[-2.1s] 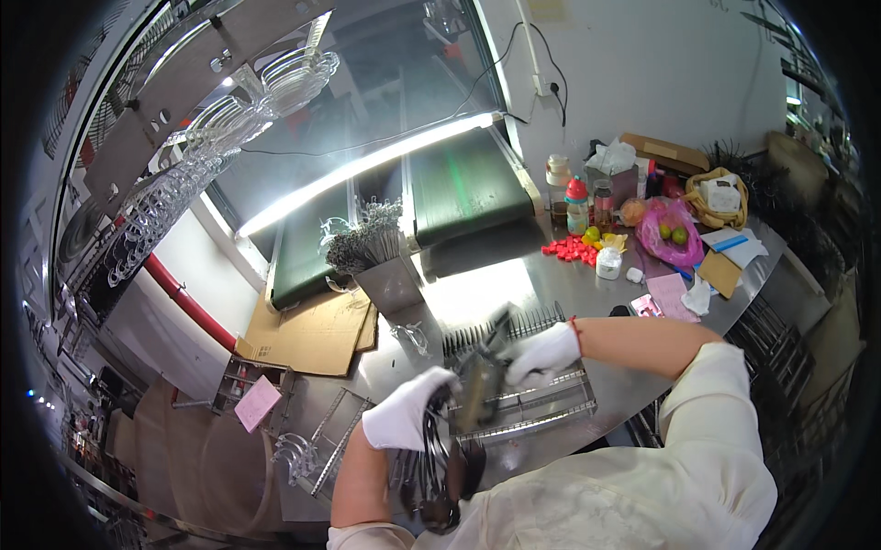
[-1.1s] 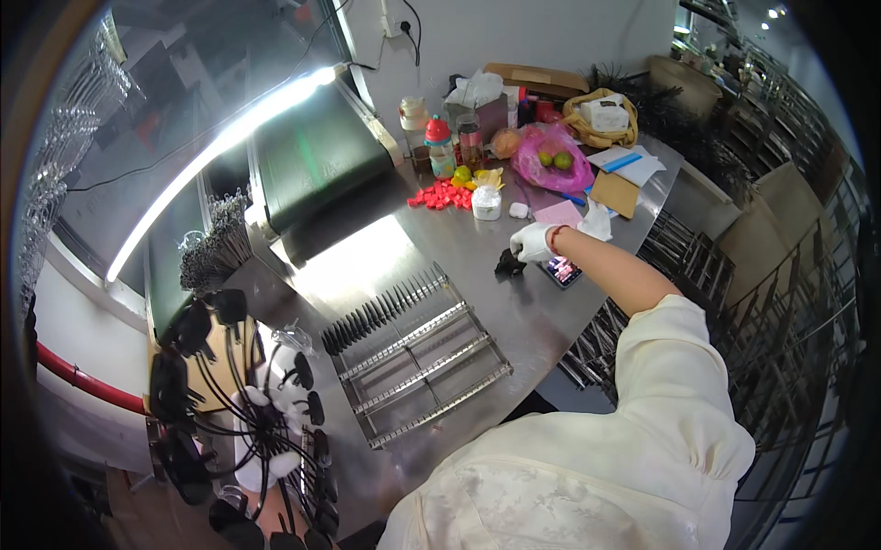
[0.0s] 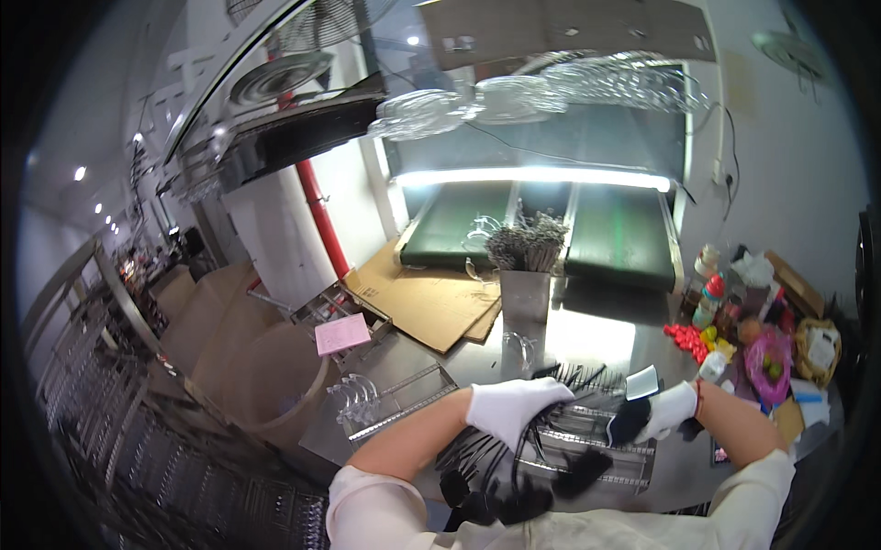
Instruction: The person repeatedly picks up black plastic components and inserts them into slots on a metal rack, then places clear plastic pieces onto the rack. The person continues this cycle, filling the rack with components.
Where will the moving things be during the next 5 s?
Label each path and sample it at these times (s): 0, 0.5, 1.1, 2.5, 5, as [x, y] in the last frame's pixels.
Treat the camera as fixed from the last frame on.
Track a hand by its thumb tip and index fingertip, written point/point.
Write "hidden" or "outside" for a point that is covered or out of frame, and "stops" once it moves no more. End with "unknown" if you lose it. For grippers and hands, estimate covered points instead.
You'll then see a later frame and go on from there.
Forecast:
black plastic sprue with radial arms: [520, 443] [538, 417] [548, 402] [544, 408] [615, 399]
stack of black lenses: [629, 421] [635, 406] [606, 387] [601, 448] [559, 469]
left hand: [527, 451]/[566, 393] [534, 435]/[566, 373] [544, 417]/[564, 358] [561, 390]/[550, 336] [606, 403]/[603, 342]
right hand: [632, 431]/[621, 436] [631, 421]/[623, 416] [610, 388]/[606, 375] [596, 465]/[585, 460] [561, 444]/[555, 433]

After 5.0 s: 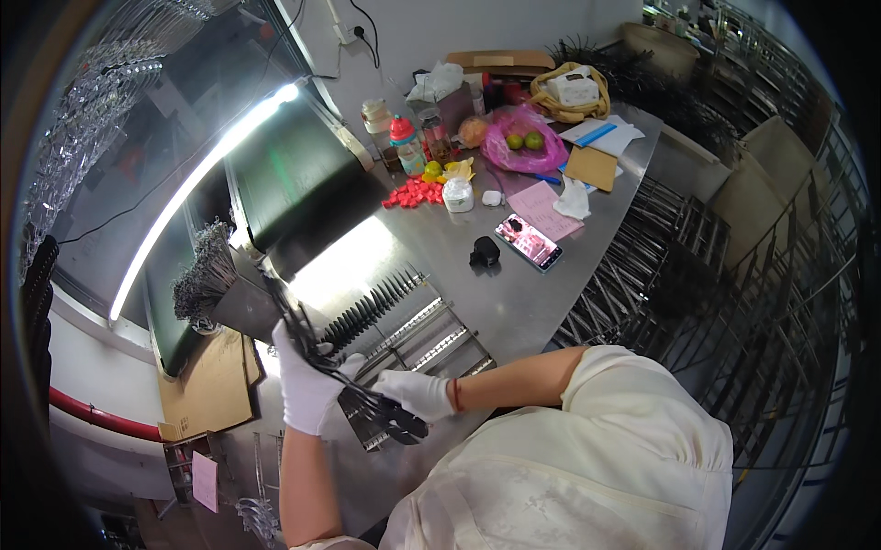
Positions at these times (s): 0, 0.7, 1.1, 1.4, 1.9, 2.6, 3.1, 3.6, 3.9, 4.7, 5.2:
black plastic sprue with radial arms: [337, 374] [340, 359] [232, 241] [682, 14] hidden hidden hidden hidden hidden hidden hidden
stack of black lenses: [403, 425] [422, 412] [410, 422] [414, 405] [418, 434] [397, 415] [346, 368] [357, 373] [374, 438] [358, 418] [426, 400]
left hand: [360, 355]/[300, 313] [359, 370]/[329, 329] [238, 241]/[281, 205] [451, 267]/[450, 227] [435, 437]/[448, 429] [413, 423]/[419, 409] [371, 421]/[371, 407] [376, 420]/[373, 408] [371, 421]/[371, 409] [352, 400]/[339, 381] [442, 404]/[451, 388]
right hand: [378, 410]/[366, 404] [406, 425]/[391, 424] [403, 442]/[395, 437] [407, 422]/[409, 418] [419, 452]/[399, 434] [401, 432]/[367, 405] [353, 384]/[331, 367] [369, 381]/[345, 368] [396, 364]/[371, 346] [402, 359]/[376, 334] [429, 413]/[385, 392]

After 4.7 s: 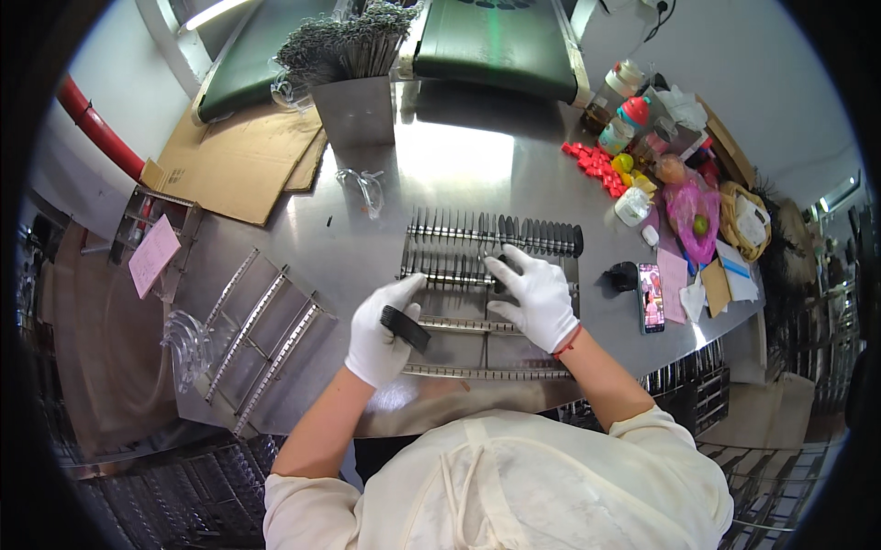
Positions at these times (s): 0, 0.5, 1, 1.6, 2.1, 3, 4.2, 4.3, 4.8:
stack of black lenses: [405, 329] [495, 367] [536, 275] [521, 284] [515, 288] [557, 283] [488, 274] [488, 274] [502, 246]
left hand: [420, 310]/[426, 281] [497, 377]/[516, 369] [468, 310]/[482, 256] [418, 304]/[401, 261] [406, 306]/[394, 266] [379, 306]/[368, 269] [337, 80]/[320, 82] [343, 63]/[327, 63] [161, 91]/[163, 89]
right hand: [494, 305]/[493, 260] [498, 388]/[483, 340] [527, 294]/[534, 256] [511, 296]/[509, 271] [509, 300]/[508, 279] [564, 308]/[564, 273] [563, 299]/[568, 262] [561, 314]/[566, 272] [525, 361]/[543, 352]

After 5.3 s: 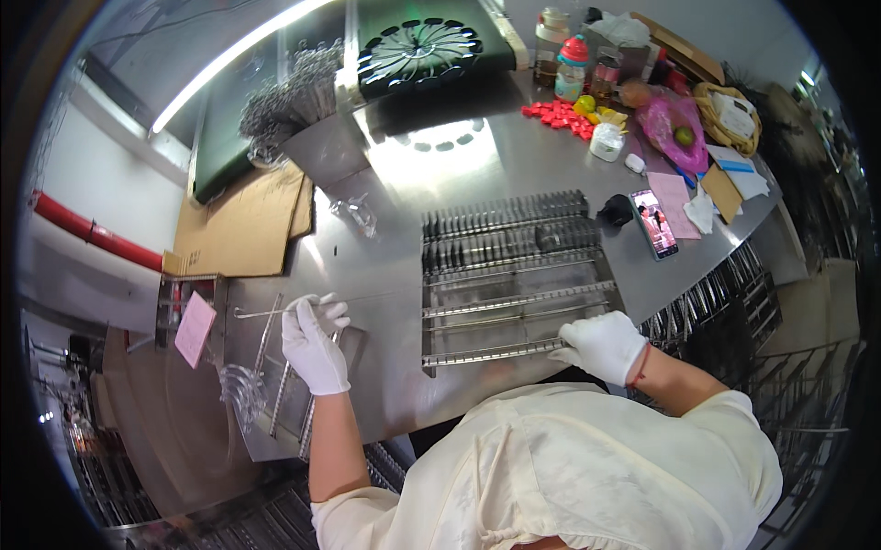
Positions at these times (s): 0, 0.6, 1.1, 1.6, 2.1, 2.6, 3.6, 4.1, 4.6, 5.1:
stack of black lenses: [615, 210] [615, 210] [615, 210] [615, 210] [615, 210] [615, 210] [601, 208] [503, 316] [447, 347] [460, 346]
stack of black lenses: [511, 245] [535, 269] [534, 256] [532, 256] [534, 254] [514, 251] [472, 244] stops
slotted metal rack: [516, 279] [541, 304] [542, 291] [539, 292] [538, 292] [518, 286] [466, 273] [478, 266] stops
thin metal rod: [317, 307] [365, 279] [385, 298] [418, 295] [428, 295] hidden hidden hidden hidden hidden
left hand: [304, 302]/[317, 299] [318, 260]/[330, 265] [344, 298]/[358, 298] [379, 285]/[400, 295] [371, 282]/[386, 289] [388, 276]/[395, 281] [388, 283]/[382, 275] [450, 314]/[479, 302] [472, 357]/[486, 356] [467, 361]/[482, 347]
right hand: [555, 354]/[575, 343] [592, 375]/[618, 357] [592, 351]/[621, 335] [588, 352]/[617, 339] [584, 353]/[610, 340] [562, 350]/[583, 337] [599, 214]/[601, 195] [509, 318]/[500, 288] [447, 367]/[431, 353] [474, 371]/[442, 320]

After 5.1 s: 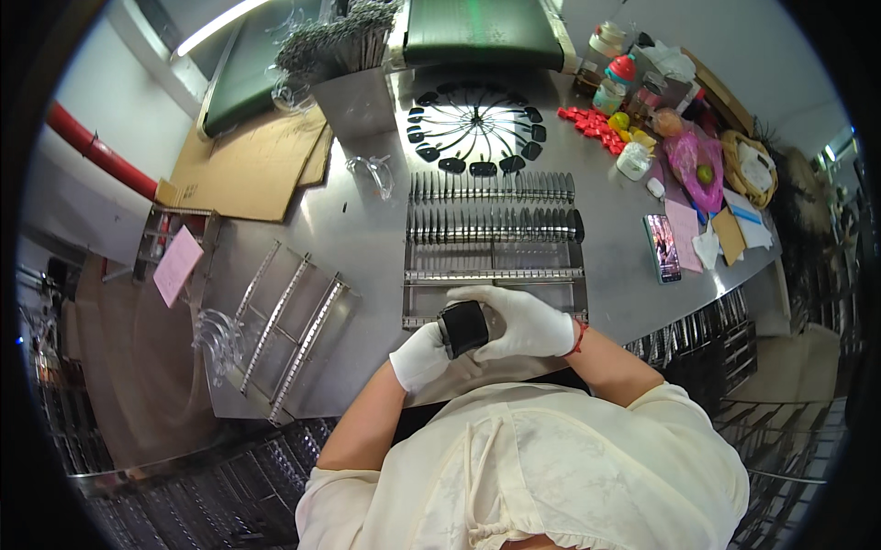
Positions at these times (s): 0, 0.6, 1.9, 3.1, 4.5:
stack of black lenses: [464, 327] [424, 270] [483, 282] [376, 342] [561, 260]
left hand: [465, 345]/[483, 333] [380, 305]/[389, 295] [434, 299]/[444, 265] [389, 312]/[389, 283] [504, 291]/[508, 246]
right hand: [477, 355]/[453, 297] [429, 289]/[417, 255] [482, 296]/[471, 266] [486, 303]/[475, 268] [566, 281]/[558, 236]

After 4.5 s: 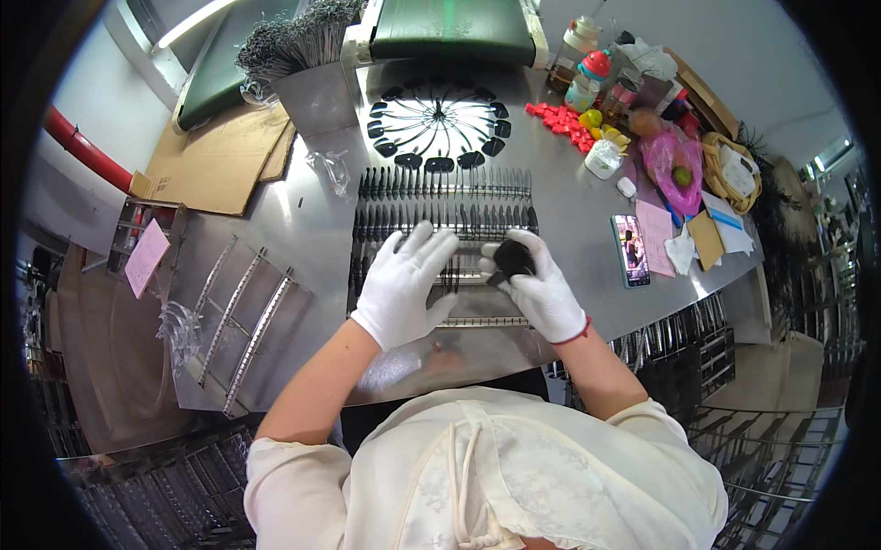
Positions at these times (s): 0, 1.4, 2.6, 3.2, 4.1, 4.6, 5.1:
stack of black lenses: [512, 260] [517, 276] [444, 272] [446, 243] [469, 278] [487, 281] [494, 276]
stack of black lenses: [446, 220] [446, 220] [446, 220] [449, 203] [471, 237] [480, 242] [484, 241]
slotted metal rack: [445, 247] [445, 247] [441, 247] [453, 242] [473, 275] [485, 279] [494, 280]
thin metal rod: hidden hidden hidden [131, 228] [227, 299] [267, 288] [321, 297]
left hand: [446, 291]/[449, 244] [402, 289]/[401, 243] [305, 76]/[284, 75] [133, 212]/[140, 205] [209, 280]/[227, 282] [235, 273]/[253, 278] [277, 287]/[293, 288]
right hand: [514, 283]/[508, 235] [532, 297]/[524, 258] [521, 321]/[536, 295] [548, 296]/[556, 286] [562, 337]/[569, 315] [578, 340]/[588, 308] [595, 333]/[605, 303]

